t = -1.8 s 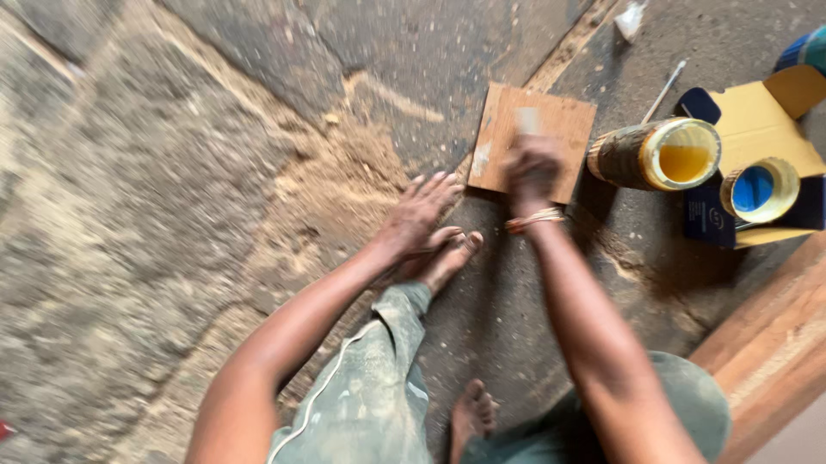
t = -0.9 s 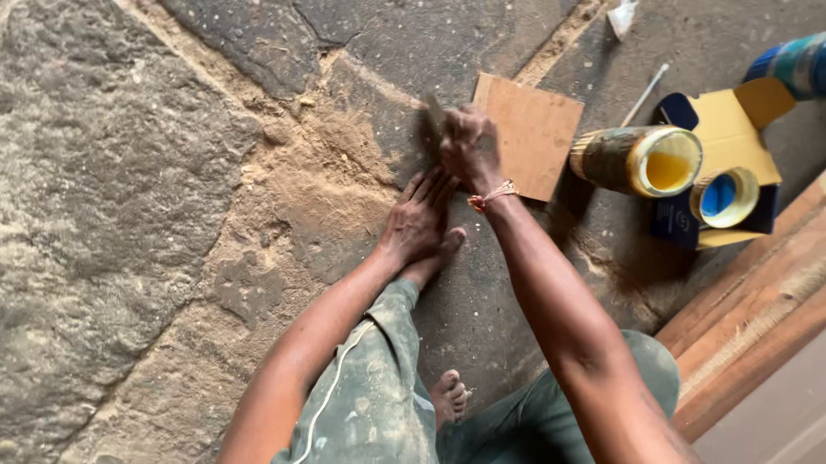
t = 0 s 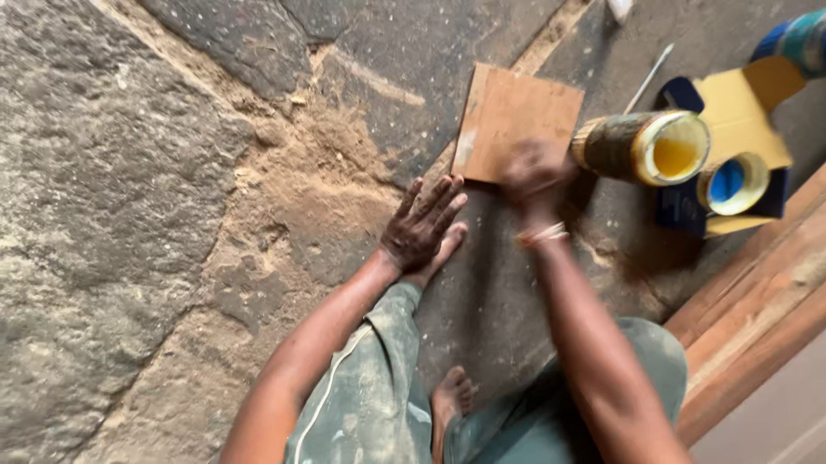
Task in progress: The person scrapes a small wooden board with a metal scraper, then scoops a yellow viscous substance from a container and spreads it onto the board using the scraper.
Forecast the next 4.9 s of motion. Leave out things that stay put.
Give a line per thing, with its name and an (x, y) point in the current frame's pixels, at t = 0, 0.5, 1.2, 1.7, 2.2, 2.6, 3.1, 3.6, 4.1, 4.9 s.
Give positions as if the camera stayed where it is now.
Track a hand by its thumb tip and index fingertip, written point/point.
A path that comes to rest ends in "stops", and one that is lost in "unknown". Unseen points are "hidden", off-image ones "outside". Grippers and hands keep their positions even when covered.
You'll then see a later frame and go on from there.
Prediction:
small square wooden board: (518, 128) (518, 128) (477, 184) (479, 188) (479, 200) (490, 190) (511, 204) (504, 194) (493, 204) (488, 202)
flat metal scraper: (505, 143) (546, 164) (504, 176) (488, 156) (487, 170) (469, 171) (491, 165) (511, 212) (525, 218) (501, 262)
left hand: (462, 220)/(464, 186) (449, 186)/(438, 139) (463, 225)/(453, 221) (464, 240)/(449, 241) (471, 237)/(448, 237) (476, 242)/(447, 231) (503, 235)/(476, 222) (473, 222)/(474, 224) (471, 229)/(477, 233) (467, 219)/(468, 225)
right hand: (512, 150)/(513, 144) (544, 182)/(544, 183) (511, 186)/(511, 171) (478, 188)/(479, 180) (476, 198)/(477, 194) (486, 185)/(487, 185) (507, 179)/(507, 170) (514, 219)/(516, 222) (515, 237)/(516, 236) (520, 265)/(510, 251)

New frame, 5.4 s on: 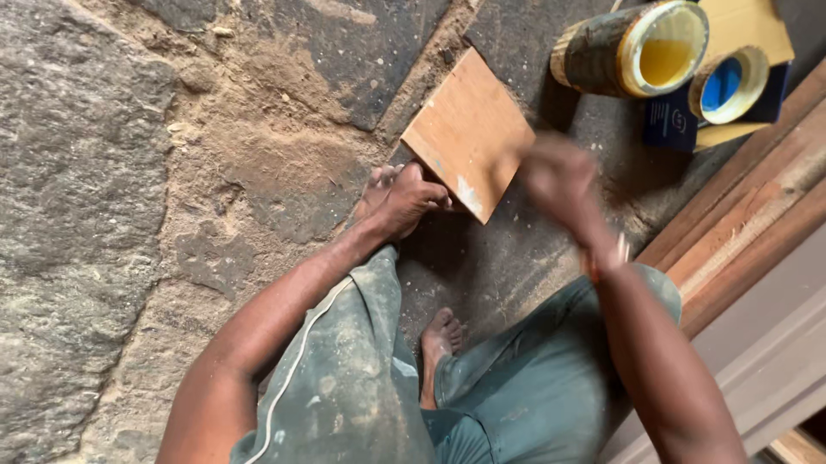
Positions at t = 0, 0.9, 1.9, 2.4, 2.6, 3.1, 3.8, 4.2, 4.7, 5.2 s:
small square wooden board: (470, 135) (474, 152) (468, 119) (484, 95) (463, 96) (414, 70) (424, 134) (430, 136) (434, 143) (433, 145)
flat metal scraper: (484, 164) (471, 80) (481, 190) (540, 156) (560, 145) (536, 157) (469, 174) (484, 134) (481, 148) (469, 174)
left hand: (446, 197)/(438, 186) (461, 202)/(454, 193) (429, 139)/(436, 132) (436, 98)/(432, 113) (418, 133)/(410, 124) (404, 112)/(418, 124) (427, 169)/(441, 172) (431, 174)/(447, 175) (440, 190)/(449, 188) (439, 188)/(449, 187)
right hand: (519, 169)/(495, 158) (482, 91)/(461, 86) (491, 204)/(477, 187) (543, 158)/(542, 140) (561, 150)/(563, 132) (537, 162)/(539, 144) (491, 171)/(483, 177) (491, 167)/(474, 176) (485, 176)/(475, 177) (475, 177)/(473, 180)

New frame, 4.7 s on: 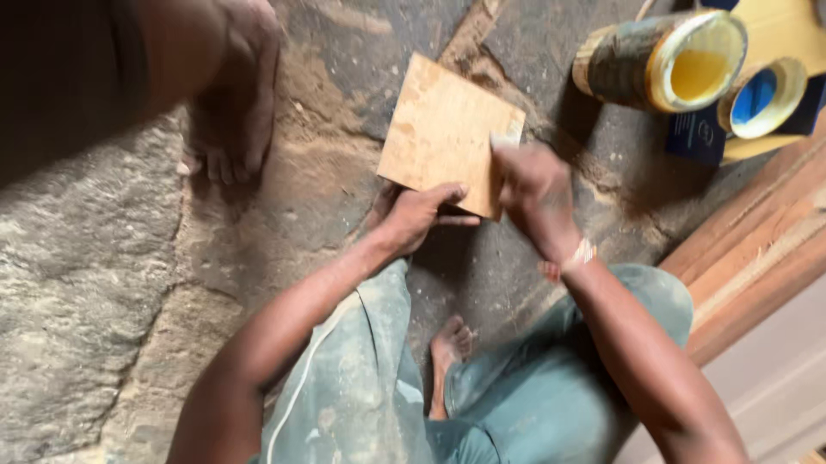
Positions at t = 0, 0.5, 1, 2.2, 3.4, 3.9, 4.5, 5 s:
small square wooden board: (452, 137) (451, 138) (450, 133) (458, 141) (456, 104) (462, 129) (475, 130) (491, 137)
flat metal scraper: (501, 144) (487, 171) (468, 172) (407, 126) (585, 154) (636, 150) (567, 149) (492, 156)
left hand: (456, 186)/(465, 184) (455, 183)/(466, 183) (455, 187)/(467, 188) (465, 191)/(476, 188) (458, 174)/(461, 163) (421, 147)/(452, 131) (432, 147)/(420, 114) (475, 184)/(437, 193)
right hand: (504, 174)/(494, 175) (494, 175)/(491, 178) (486, 168)/(480, 174) (420, 130)/(419, 129) (609, 159)/(614, 140) (662, 157)/(669, 144) (577, 148)/(577, 141) (504, 151)/(499, 146)

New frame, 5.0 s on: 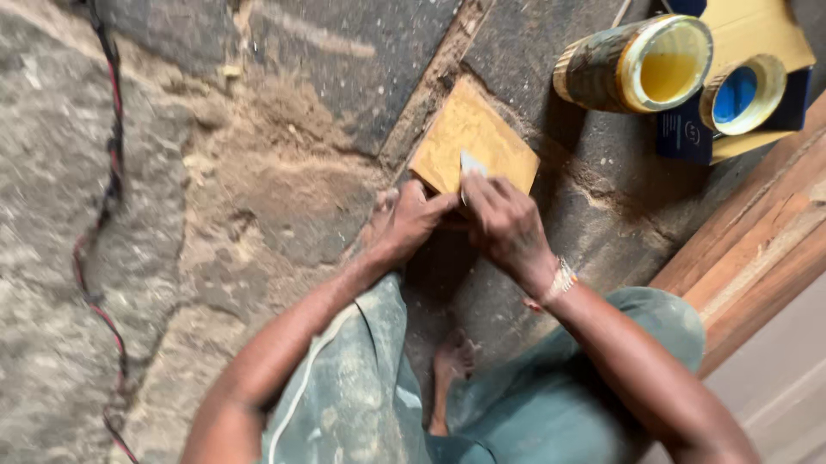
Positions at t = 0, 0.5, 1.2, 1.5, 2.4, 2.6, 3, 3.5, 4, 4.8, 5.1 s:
small square wooden board: (474, 152) (473, 151) (471, 166) (467, 156) (465, 163) (446, 164) (441, 162) (440, 161) (447, 154) (451, 159) (453, 157)
flat metal scraper: (472, 170) (458, 156) (473, 174) (489, 155) (497, 186) (491, 198) (494, 193) (474, 229) (473, 237) (450, 126) (444, 103)
left hand: (461, 197)/(427, 208) (461, 201)/(461, 205) (457, 210)/(444, 220) (453, 199)/(458, 198) (445, 190)/(434, 209) (429, 173)/(430, 185) (443, 191)/(436, 204) (440, 188)/(436, 200) (442, 180)/(438, 193) (452, 204)/(445, 212) (457, 201)/(457, 200)
right hand: (483, 165)/(478, 161) (478, 161)/(475, 164) (483, 175)/(482, 179) (491, 178)/(489, 177) (496, 207)/(493, 218) (495, 208)/(487, 218) (485, 226)/(476, 213) (491, 263)/(472, 240) (498, 217)/(477, 211) (459, 106)/(450, 109) (460, 93)/(442, 94)

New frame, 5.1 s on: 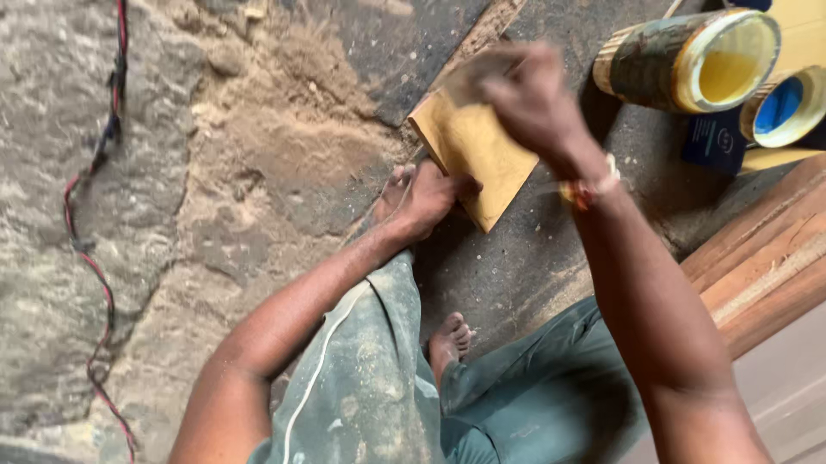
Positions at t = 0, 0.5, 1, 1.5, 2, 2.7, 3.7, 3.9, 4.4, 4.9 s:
small square wooden board: (476, 139) (478, 144) (470, 148) (466, 139) (473, 139) (477, 130) (459, 122) (452, 124) (464, 131) (462, 133)
flat metal scraper: (475, 80) (437, 116) (519, 75) (538, 144) (545, 146) (543, 168) (605, 187) (587, 186) (492, 197) (506, 210)
left hand: (476, 187)/(474, 185) (472, 185)/(470, 191) (470, 189)/(455, 189) (429, 148)/(436, 144) (449, 150)/(451, 181) (454, 146)/(450, 164) (408, 151)/(376, 119) (397, 142)/(408, 139) (465, 167)/(459, 169) (466, 171)/(454, 179)
right hand: (494, 71)/(474, 70) (482, 87)/(462, 92) (530, 87)/(517, 76) (553, 170)/(518, 149) (537, 157)/(526, 152) (548, 190)/(526, 179) (619, 187)/(610, 174) (593, 188)/(585, 172) (515, 200)/(500, 171) (530, 192)/(514, 184)

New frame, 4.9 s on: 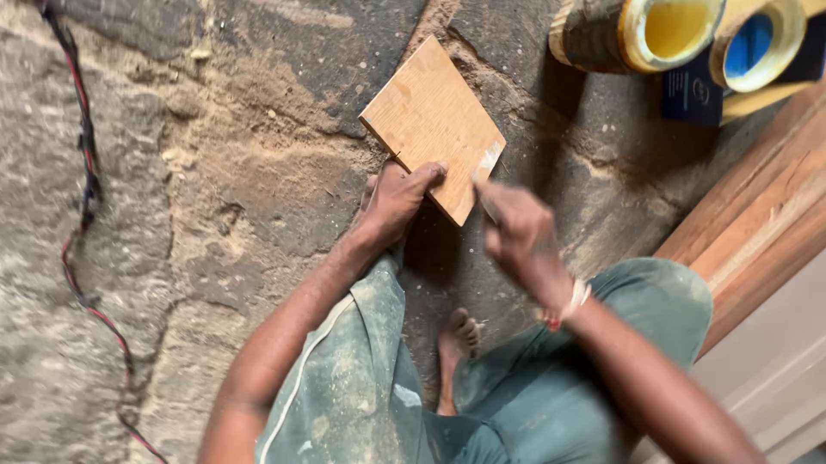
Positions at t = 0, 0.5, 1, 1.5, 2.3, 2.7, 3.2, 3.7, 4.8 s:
small square wooden board: (434, 128) (430, 128) (448, 156) (401, 99) (459, 174) stops
flat metal scraper: (487, 200) (443, 223) (514, 196) (461, 184) (469, 145) (460, 143) (479, 147) (475, 179) (502, 179)
left hand: (441, 166)/(434, 175) (413, 143)/(420, 138) (418, 141)/(432, 147) (380, 148)/(402, 142) (452, 207)/(431, 189) (452, 204)/(420, 195) (452, 204)/(424, 193) (452, 182)/(425, 191) (452, 178)/(423, 190)
right hand: (510, 179)/(491, 173) (478, 237)/(448, 206) (502, 201)/(492, 185) (469, 194)/(459, 170) (470, 169)/(464, 150) (469, 170)/(464, 149) (483, 161)/(480, 141) (481, 184)/(473, 164) (489, 201)/(482, 192)

